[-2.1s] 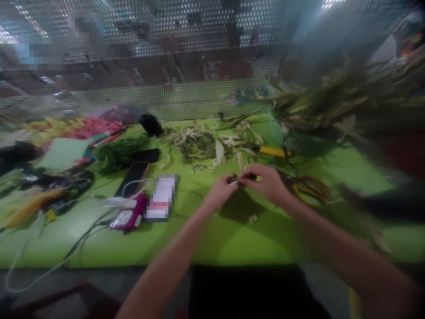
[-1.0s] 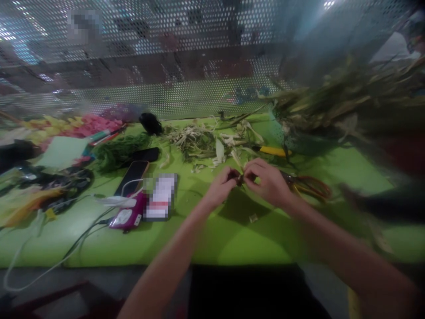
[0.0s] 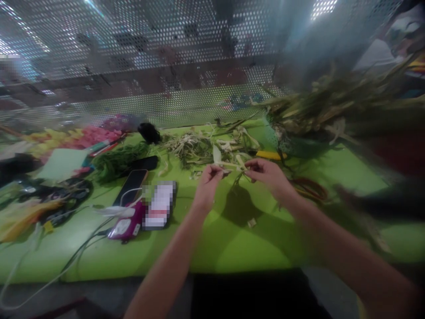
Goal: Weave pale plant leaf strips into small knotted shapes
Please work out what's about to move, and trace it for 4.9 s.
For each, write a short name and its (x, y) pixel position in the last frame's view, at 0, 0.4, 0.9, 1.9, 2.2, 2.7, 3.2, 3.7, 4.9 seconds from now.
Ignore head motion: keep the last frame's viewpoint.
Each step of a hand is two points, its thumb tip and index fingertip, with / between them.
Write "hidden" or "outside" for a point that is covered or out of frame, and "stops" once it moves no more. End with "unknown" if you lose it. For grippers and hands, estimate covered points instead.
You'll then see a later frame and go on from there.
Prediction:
pale leaf strip weaving: (239, 170) (236, 175) (231, 176) (237, 181) (241, 180) (241, 177) (238, 177) (243, 180) (240, 175)
left hand: (222, 172)/(222, 172) (234, 182)/(238, 178) unknown
right hand: (244, 173)/(246, 167) (240, 177)/(241, 173) (244, 175)/(243, 171) (241, 178)/(241, 174) (240, 179)/(244, 180) (246, 172)/(247, 169) (240, 177)/(237, 177) (243, 173)/(247, 173) (245, 180)/(245, 180)

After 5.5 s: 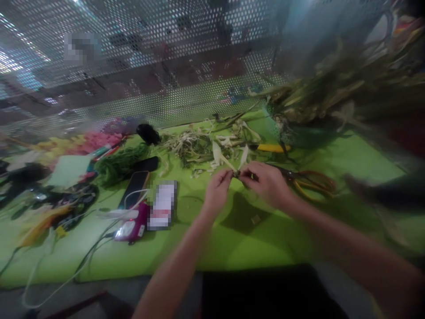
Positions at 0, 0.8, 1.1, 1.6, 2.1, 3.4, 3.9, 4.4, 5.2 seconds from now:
left hand: (232, 173)/(234, 179) (240, 178)/(243, 179) (241, 180)/(246, 181) (236, 175)/(239, 177) (235, 174)/(236, 181) (238, 178)/(239, 181) (239, 180)/(243, 180) (239, 179)/(241, 180) (240, 176)/(240, 180)
right hand: (243, 178)/(242, 179) (243, 168)/(249, 171) (245, 164)/(251, 167) (242, 177)/(241, 177) (243, 175)/(241, 178) (244, 173)/(243, 175) (240, 174)/(241, 173) (242, 175)/(240, 176) (242, 173)/(241, 172)

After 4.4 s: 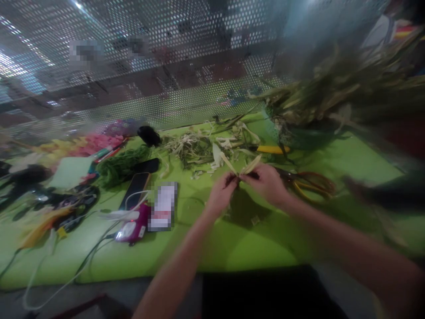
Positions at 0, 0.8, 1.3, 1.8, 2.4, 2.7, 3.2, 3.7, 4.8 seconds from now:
left hand: (239, 180)/(240, 181) (240, 177)/(240, 181) (242, 183)/(244, 185) (244, 184)/(245, 185) (238, 179)/(236, 184) (232, 172)/(231, 175) (230, 172)/(228, 174) (232, 173)/(232, 176) (233, 173)/(235, 173)
right hand: (241, 176)/(239, 177) (241, 174)/(241, 173) (240, 178)/(242, 174) (241, 172)/(244, 171) (243, 174)/(244, 175) (242, 174)/(241, 168) (239, 182)/(234, 181) (240, 181)/(235, 179) (240, 178)/(235, 176)

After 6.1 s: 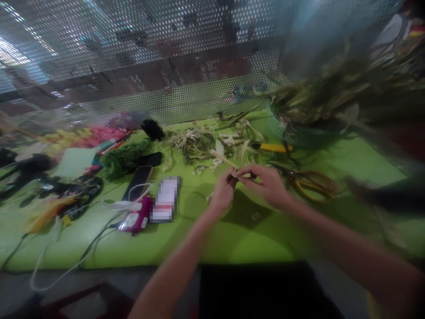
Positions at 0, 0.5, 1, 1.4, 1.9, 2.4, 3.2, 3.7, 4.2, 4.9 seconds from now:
left hand: (240, 176)/(240, 178) (239, 173)/(239, 180) (235, 168)/(234, 177) (241, 172)/(243, 177) (244, 178)/(245, 181) (243, 174)/(247, 181) (242, 181)/(243, 186) (242, 175)/(245, 185) (242, 177)/(244, 183) (234, 181)/(235, 186)
right hand: (240, 179)/(236, 176) (244, 171)/(243, 170) (243, 175)/(236, 173) (244, 171)/(245, 171) (241, 172)/(248, 170) (245, 170)/(252, 165) (241, 175)/(245, 174) (244, 171)/(247, 166) (244, 175)/(246, 175) (245, 175)/(246, 177)

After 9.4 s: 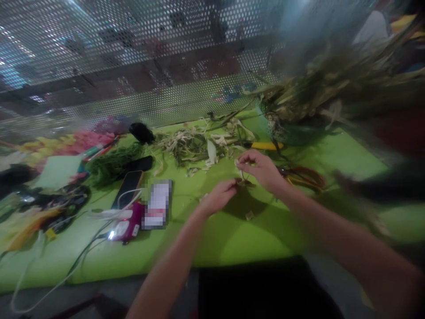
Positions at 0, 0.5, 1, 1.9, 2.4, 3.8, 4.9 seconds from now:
pale leaf strip weaving: (241, 180) (232, 171) (231, 171) (236, 174) (237, 176) (233, 172) (231, 172)
left hand: (238, 188)/(244, 188) (229, 176)/(230, 180) (229, 177)/(232, 180) (238, 183)/(243, 181) (244, 186)/(248, 187) (234, 175)/(234, 174) (231, 175)/(230, 170)
right hand: (239, 164)/(242, 163) (239, 167)/(245, 170) (236, 168)/(238, 168) (236, 171)/(236, 168) (235, 171)/(237, 171) (235, 170)/(235, 165) (230, 177)/(234, 174)

